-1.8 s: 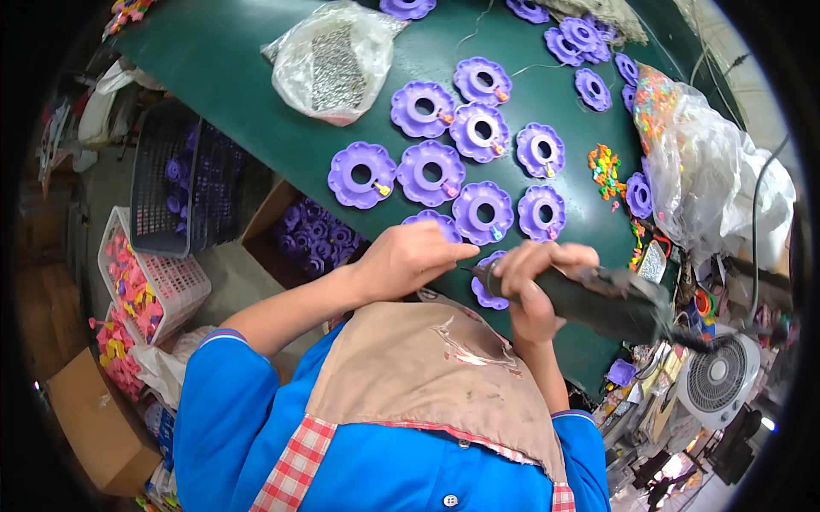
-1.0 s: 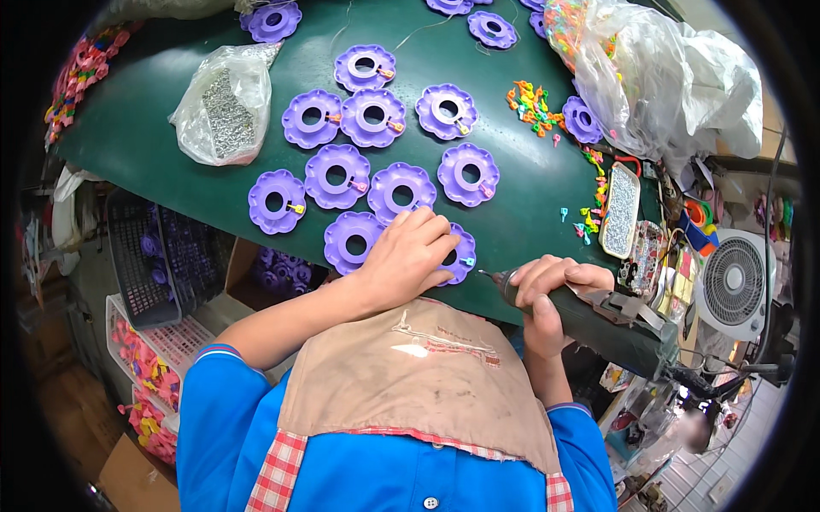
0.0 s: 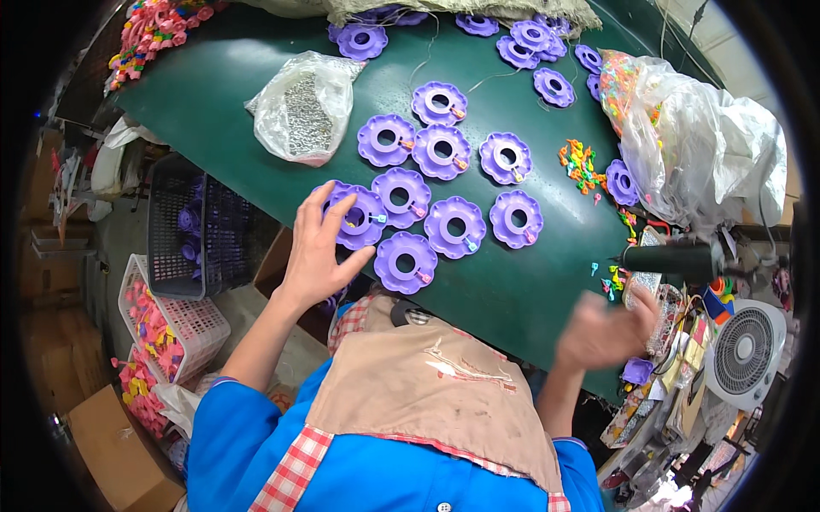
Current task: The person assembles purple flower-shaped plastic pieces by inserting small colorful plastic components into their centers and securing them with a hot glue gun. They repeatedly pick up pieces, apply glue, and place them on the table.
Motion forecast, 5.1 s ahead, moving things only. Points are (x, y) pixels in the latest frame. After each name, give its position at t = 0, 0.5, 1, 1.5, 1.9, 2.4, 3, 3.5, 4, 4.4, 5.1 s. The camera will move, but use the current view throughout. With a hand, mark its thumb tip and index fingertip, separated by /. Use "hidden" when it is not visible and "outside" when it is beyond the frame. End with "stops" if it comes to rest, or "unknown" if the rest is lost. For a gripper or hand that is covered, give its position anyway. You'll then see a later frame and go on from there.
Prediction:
purple flower disc with blue peg: (355, 215) (350, 220) (352, 247) hidden hidden hidden hidden hidden hidden hidden (383, 194)
purple flower disc with blue peg: (455, 227) (523, 213) (476, 149) (465, 209) (451, 212) (432, 215) (445, 215) (457, 214) hidden hidden (477, 221)
left hand: (366, 250)/(349, 196) (357, 256)/(339, 201) (369, 247)/(363, 202) (370, 261)/(371, 206) (371, 256)/(364, 208) (354, 246)/(351, 197) (348, 246)/(329, 196) (348, 249)/(332, 197) (408, 211)/(405, 155) (408, 222)/(401, 168) (404, 225)/(401, 175)
right hand: (600, 304)/(641, 307) (506, 242)/(521, 209) (457, 180)/(481, 149) (424, 236)/(456, 207) (419, 235)/(449, 200) (404, 248)/(438, 208) (360, 296)/(378, 246) (409, 244)/(447, 211) (420, 238)/(472, 205) (420, 237)/(471, 204) (432, 245)/(474, 215)

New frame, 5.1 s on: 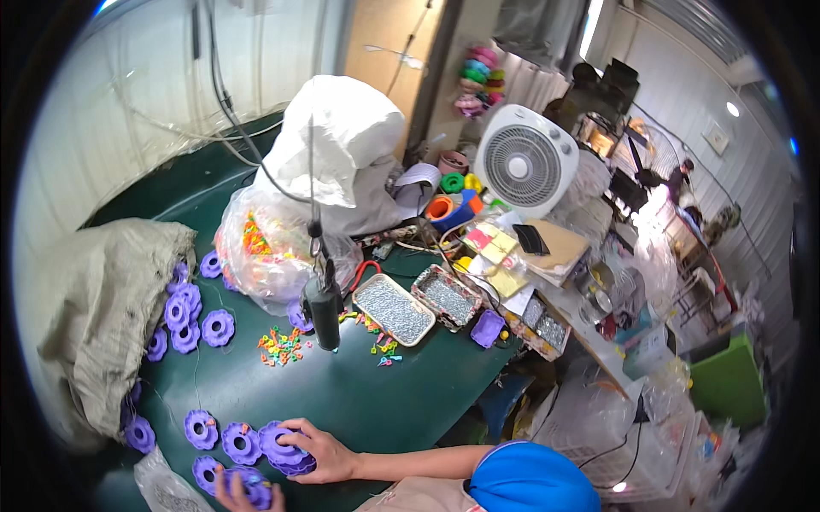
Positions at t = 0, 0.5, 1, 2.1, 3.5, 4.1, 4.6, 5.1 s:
purple flower disc with blue peg: (243, 488) (235, 484) (226, 481) outside hidden hidden hidden hidden
purple flower disc with blue peg: (284, 443) (283, 441) (249, 385) outside hidden hidden hidden hidden
large woven sack: (105, 320) (105, 320) (105, 320) (105, 320) (62, 335) (73, 328) stops
left hand: (271, 487)/(231, 473) (245, 472)/(204, 454) (251, 482)/(214, 468) outside (111, 346)/(97, 335) (139, 401)/(127, 392) (169, 398)/(147, 384) (162, 378)/(141, 364)
right hand: (292, 478)/(278, 443) (295, 474)/(280, 438) (256, 422)/(244, 380) outside (183, 275)/(190, 249) (191, 304)/(204, 297) (204, 355)/(208, 325) (185, 339)/(191, 317)

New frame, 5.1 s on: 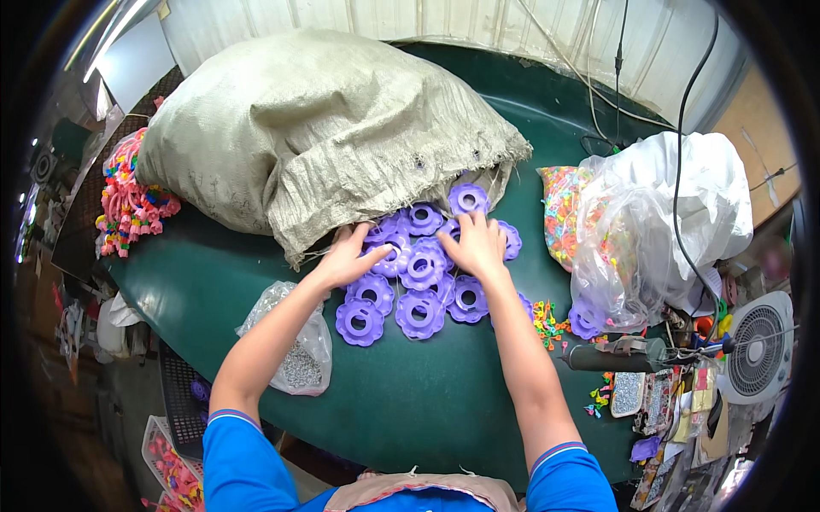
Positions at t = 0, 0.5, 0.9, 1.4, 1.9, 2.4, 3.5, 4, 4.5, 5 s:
large woven sack: (320, 134) (315, 126) (334, 146) (334, 146) (334, 146) (295, 139) (312, 156) (260, 258) stops
thin pale string: (428, 258) (428, 258) (452, 252) (488, 243) (245, 250) hidden hidden hidden hidden hidden
purple flower disc: hidden (342, 227) (342, 227) (342, 227) (342, 227) (342, 227) (342, 227) (352, 232) (344, 241) (399, 414)
left hand: (385, 250)/(368, 217) (388, 137)/(372, 150) (395, 235)/(379, 207) (382, 179)/(400, 181) (164, 277)/(181, 273) (248, 108)/(243, 98) (314, 137)/(313, 132) (341, 251)/(355, 230) (342, 257)/(350, 228) (390, 399)/(402, 389)
right hand: (440, 237)/(460, 222) (436, 232)/(447, 212) (418, 289)/(427, 267) (572, 329)/(593, 301) (559, 312)/(582, 297) (507, 328)/(525, 301) (449, 383)/(469, 340) (433, 384)/(448, 340) (528, 327)/(545, 303) (512, 392)/(519, 374)

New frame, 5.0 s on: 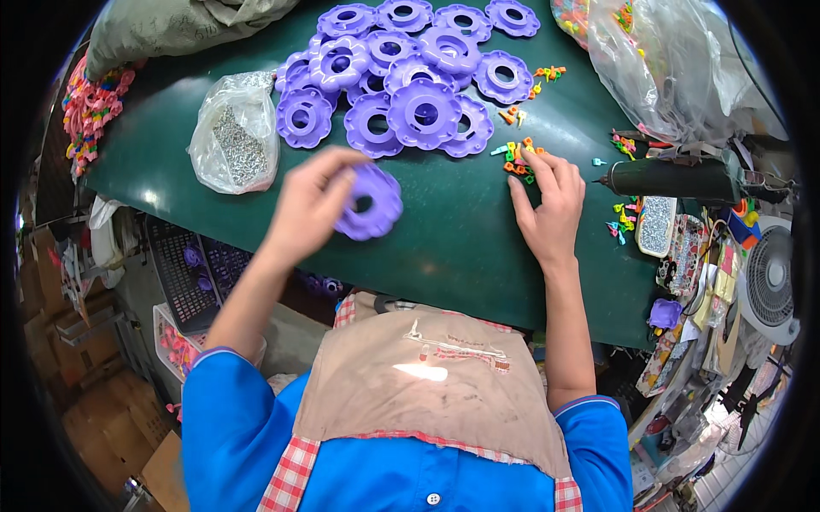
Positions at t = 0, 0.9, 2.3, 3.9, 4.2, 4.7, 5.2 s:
purple flower disc: (365, 202) (419, 241) (456, 253) (464, 283) stops
purple flower disc: (375, 125) (375, 125) (375, 125) (413, 225) (398, 261) stops
purple flower disc: (464, 125) (464, 125) (464, 125) (464, 125) (384, 143) (365, 190) (320, 208)
left hand: (349, 177)/(366, 165) (402, 247)/(407, 219) (458, 277)/(460, 237) (424, 254)/(416, 214) (389, 180)/(381, 147) (375, 216)/(384, 174) (390, 199)/(400, 162)
right hand: (514, 181)/(522, 155) (494, 175)/(503, 172) (501, 242)/(508, 223) (463, 217)/(474, 194) (498, 182)/(495, 171) (415, 197)/(405, 188) (519, 186)/(517, 166)

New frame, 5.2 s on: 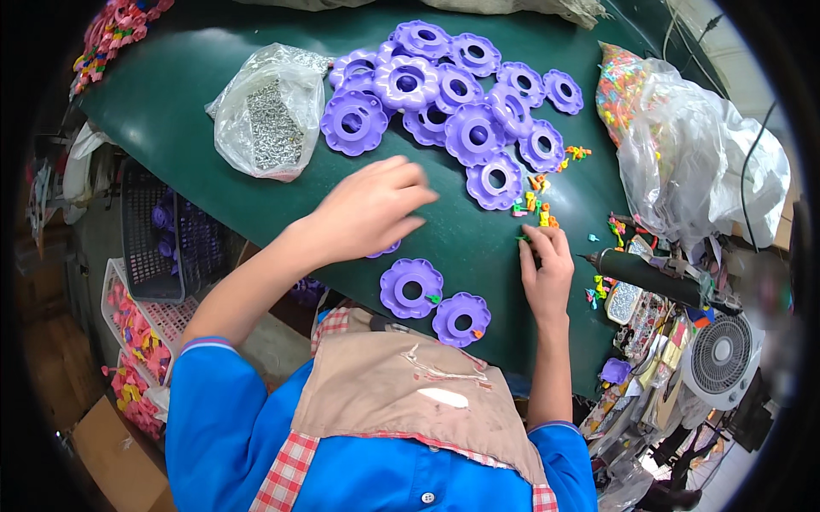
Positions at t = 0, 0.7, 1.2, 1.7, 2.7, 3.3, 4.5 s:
purple flower disc: (495, 180) (470, 239) (470, 262) stops
purple flower disc: (475, 134) (475, 134) (475, 134) (451, 197) (448, 200) (419, 213) (419, 213)
purple flower disc: (510, 111) (510, 111) (510, 111) (510, 111) (510, 111) (503, 135) (479, 193)
purple flower disc: hidden hidden hidden (497, 109) (497, 109) (497, 109) (503, 129)
small green peg: (524, 237) (483, 246) (488, 277) stops
small light blue peg: hidden hidden hidden (508, 211) (464, 210) (443, 222) (443, 222)
small green peg: hidden hidden hidden hidden hidden (471, 218) (500, 202)
left hand: (413, 228)/(435, 197) (464, 258)/(465, 224) (479, 227)/(482, 201) (425, 205)/(449, 178) (434, 220)/(453, 186) (480, 158)/(484, 137) (476, 142)/(510, 129)
right hand: (523, 243)/(528, 226) (488, 250)/(485, 241) (505, 212)/(518, 202) (508, 215)/(513, 209) (471, 217)/(474, 210) (470, 221)/(481, 217) (516, 242)/(524, 233)

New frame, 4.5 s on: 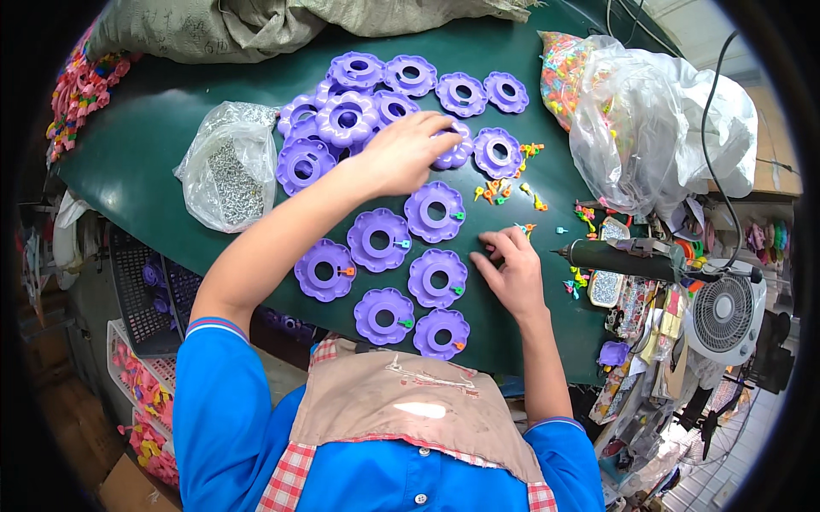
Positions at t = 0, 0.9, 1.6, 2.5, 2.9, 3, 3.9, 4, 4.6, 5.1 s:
purple flower disc: (448, 143) (383, 152) (367, 184) stops
purple flower disc: hidden (302, 121) (302, 121) (432, 138) (423, 144) (422, 145) (424, 152) stops
purple flower disc: (497, 152) (497, 152) (497, 152) (497, 152) (497, 152) (497, 152) (476, 148) (477, 148) (471, 144) (471, 144)
purple flower disc: (356, 86) (356, 86) (356, 86) (356, 86) (356, 86) (356, 86) (356, 86) (356, 86) (354, 80) (419, 71)
small pink peg: hidden (418, 167) (387, 184) stops
small pale peg: hidden hidden hidden (488, 192) (441, 150) (440, 150) hidden hidden (438, 154) (438, 154)
left hand: (427, 161)/(458, 141) (381, 173)/(381, 139) (355, 182)/(344, 147) (424, 151)/(438, 126) (416, 161)/(430, 132) (416, 162)/(430, 132) (458, 150)/(482, 140) (457, 151)/(482, 140) (343, 91)/(357, 75) (409, 94)/(415, 62)
right hand: (484, 250)/(490, 240) (427, 175)/(424, 166) (475, 189)/(471, 170) (483, 195)/(480, 184) (448, 163)/(446, 153) (449, 166)/(446, 153) (495, 167)/(500, 160) (489, 159)/(494, 155) (503, 214)/(506, 207) (508, 192)/(506, 184)

